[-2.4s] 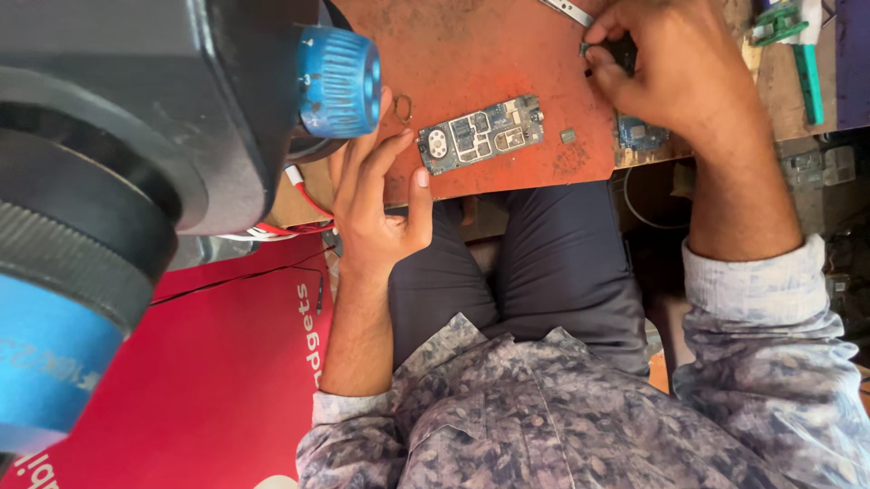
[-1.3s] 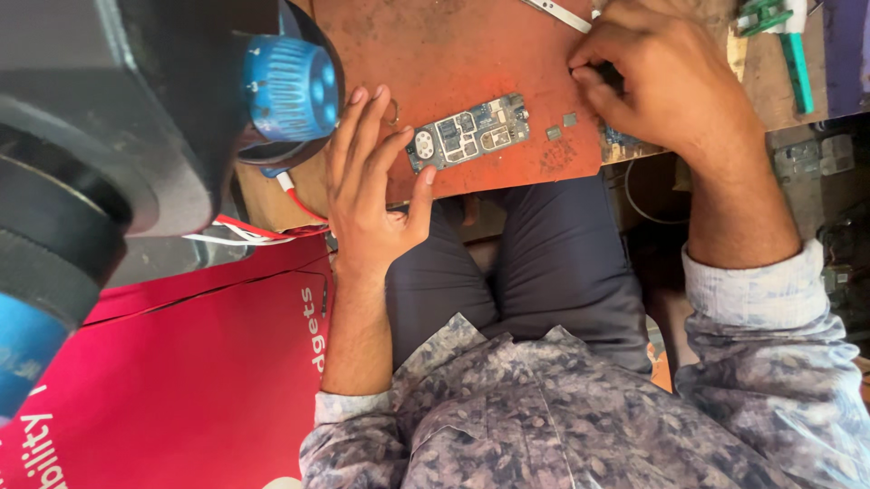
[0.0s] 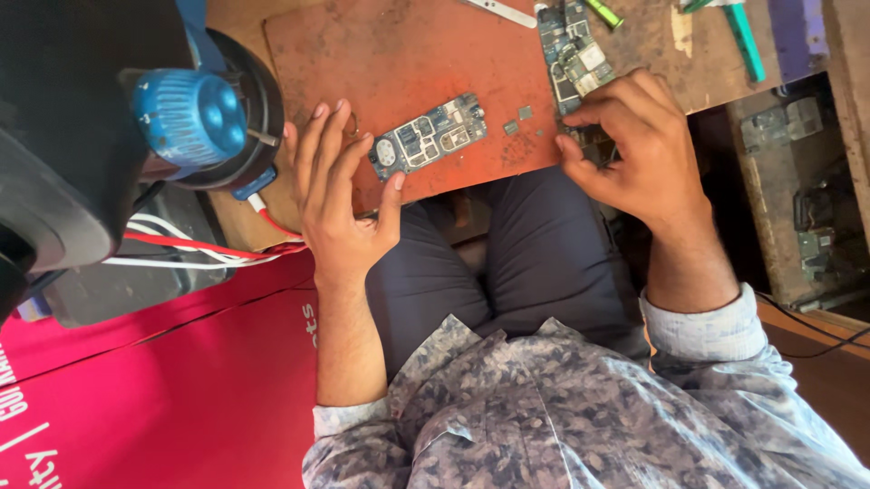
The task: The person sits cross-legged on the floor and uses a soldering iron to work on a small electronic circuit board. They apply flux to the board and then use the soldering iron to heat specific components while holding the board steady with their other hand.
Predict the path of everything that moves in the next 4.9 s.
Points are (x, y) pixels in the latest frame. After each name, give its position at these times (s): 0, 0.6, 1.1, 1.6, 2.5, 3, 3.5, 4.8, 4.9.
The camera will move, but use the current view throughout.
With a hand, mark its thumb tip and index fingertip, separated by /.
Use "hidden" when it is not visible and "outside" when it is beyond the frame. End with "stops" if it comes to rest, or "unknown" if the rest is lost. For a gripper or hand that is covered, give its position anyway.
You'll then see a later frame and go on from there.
purple flux syringe with green plunger: (697, 4) hidden hidden outside (749, 12) (639, 114) (633, 115) stops
left hand: (396, 170)/(369, 137) (403, 152)/(380, 123) (396, 165)/(373, 129) (395, 171)/(368, 130) (397, 169)/(372, 131) stops
right hand: (565, 140)/(580, 120) (794, 71)/(810, 53) unknown

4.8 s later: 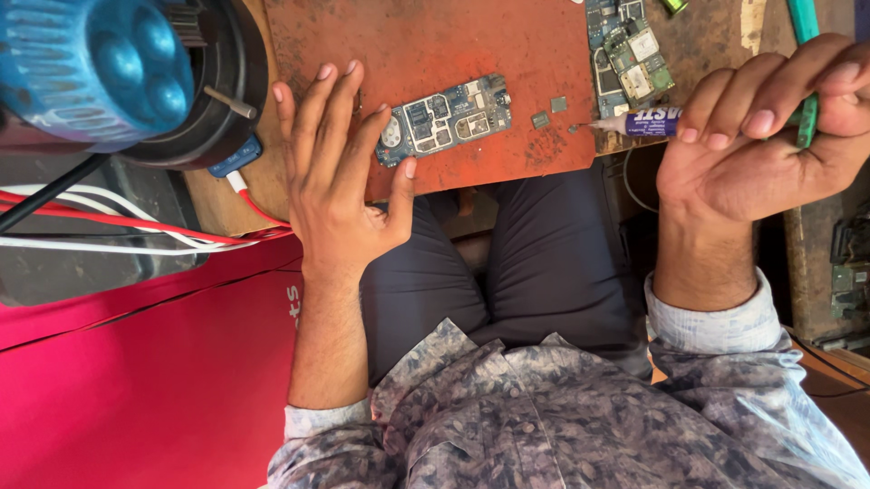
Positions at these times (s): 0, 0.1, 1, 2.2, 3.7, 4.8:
purple flux syringe with green plunger: (666, 122) (668, 118) (656, 104) (553, 176) (738, 13) (738, 13)
left hand: (406, 157)/(385, 115) (406, 157)/(384, 114) (407, 156)/(382, 112) (407, 154)/(383, 108) (436, 136)/(408, 91) (409, 159)/(386, 113)
right hand: (855, 88)/(813, 94) (855, 84)/(815, 91) (830, 86)/(800, 85) (551, 278)/(534, 273) unknown

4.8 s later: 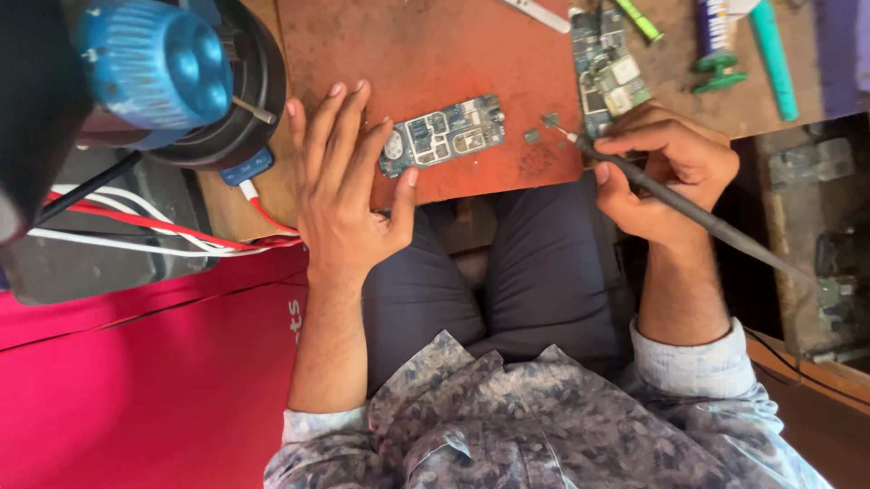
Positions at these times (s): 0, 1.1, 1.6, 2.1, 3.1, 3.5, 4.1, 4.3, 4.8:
grey soldering iron: (673, 200) (652, 193) (648, 192) (649, 192) stops
left hand: (409, 169)/(388, 127) (488, 189)/(473, 175) stops
right hand: (601, 159)/(613, 140) (586, 165)/(601, 155) (580, 166)/(597, 155) (577, 167)/(594, 154) (580, 167)/(594, 154) (579, 165)/(594, 152) stops

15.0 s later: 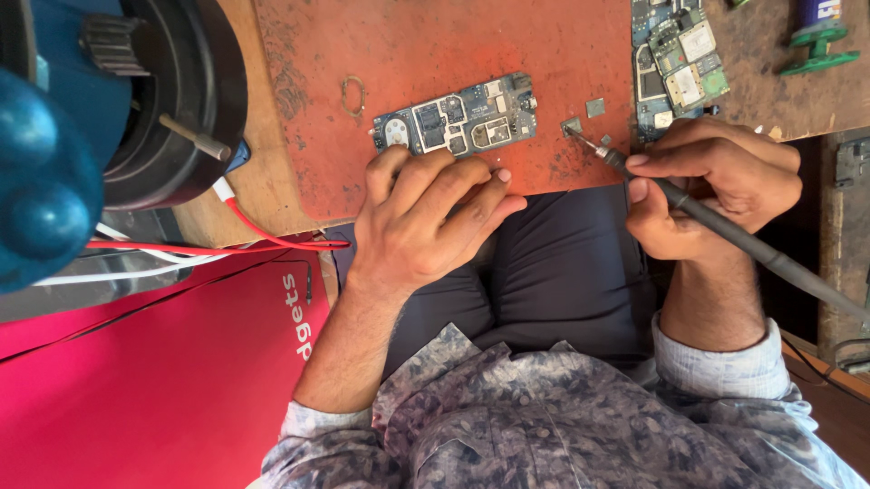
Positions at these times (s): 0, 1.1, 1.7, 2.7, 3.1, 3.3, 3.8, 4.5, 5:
grey soldering iron: (712, 221) (718, 203) (723, 211) (733, 206) (728, 208) (722, 212) (716, 218) (722, 217) (723, 218)
right hand: (627, 174)/(648, 156) (643, 144)/(653, 126) (644, 161)/(656, 147) (659, 164)/(665, 146) (650, 162)/(660, 148) (644, 164)/(651, 151) (638, 170)/(646, 155) (644, 166)/(649, 154) (646, 165)/(652, 153)

